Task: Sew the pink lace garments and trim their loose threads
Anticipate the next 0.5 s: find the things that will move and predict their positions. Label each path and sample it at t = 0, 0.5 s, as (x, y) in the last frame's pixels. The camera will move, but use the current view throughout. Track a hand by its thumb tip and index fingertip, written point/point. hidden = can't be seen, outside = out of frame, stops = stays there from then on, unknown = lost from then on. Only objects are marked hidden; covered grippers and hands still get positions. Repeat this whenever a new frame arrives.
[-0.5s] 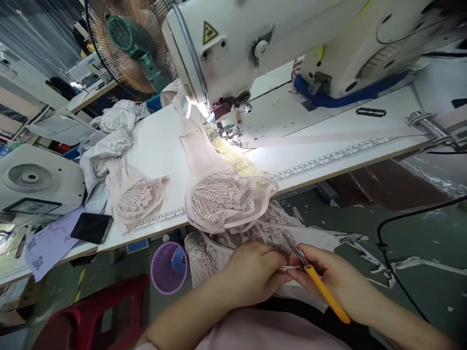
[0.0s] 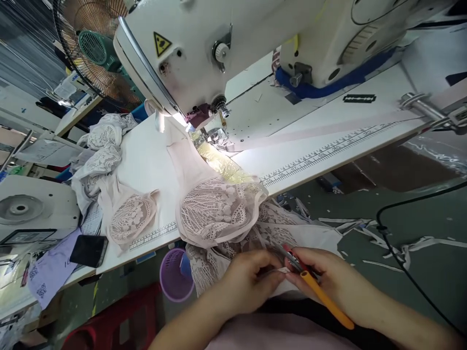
pink lace garment: (286, 284) (279, 296)
left hand: (284, 274)/(282, 278) (270, 280)/(262, 282)
right hand: (283, 272)/(304, 281) (297, 313)/(297, 283)

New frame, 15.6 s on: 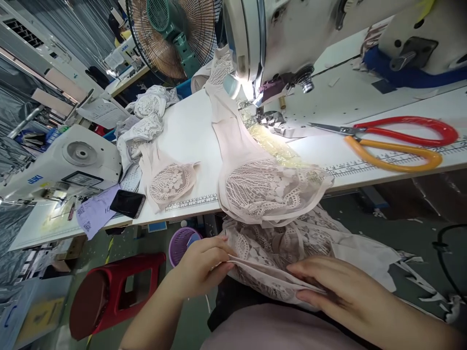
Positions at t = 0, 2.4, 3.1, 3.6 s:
pink lace garment: (269, 277) (262, 289) (265, 296) (261, 282)
left hand: (231, 264)/(232, 269) (238, 266)/(233, 255) (266, 288)/(253, 258) (229, 255)/(228, 255)

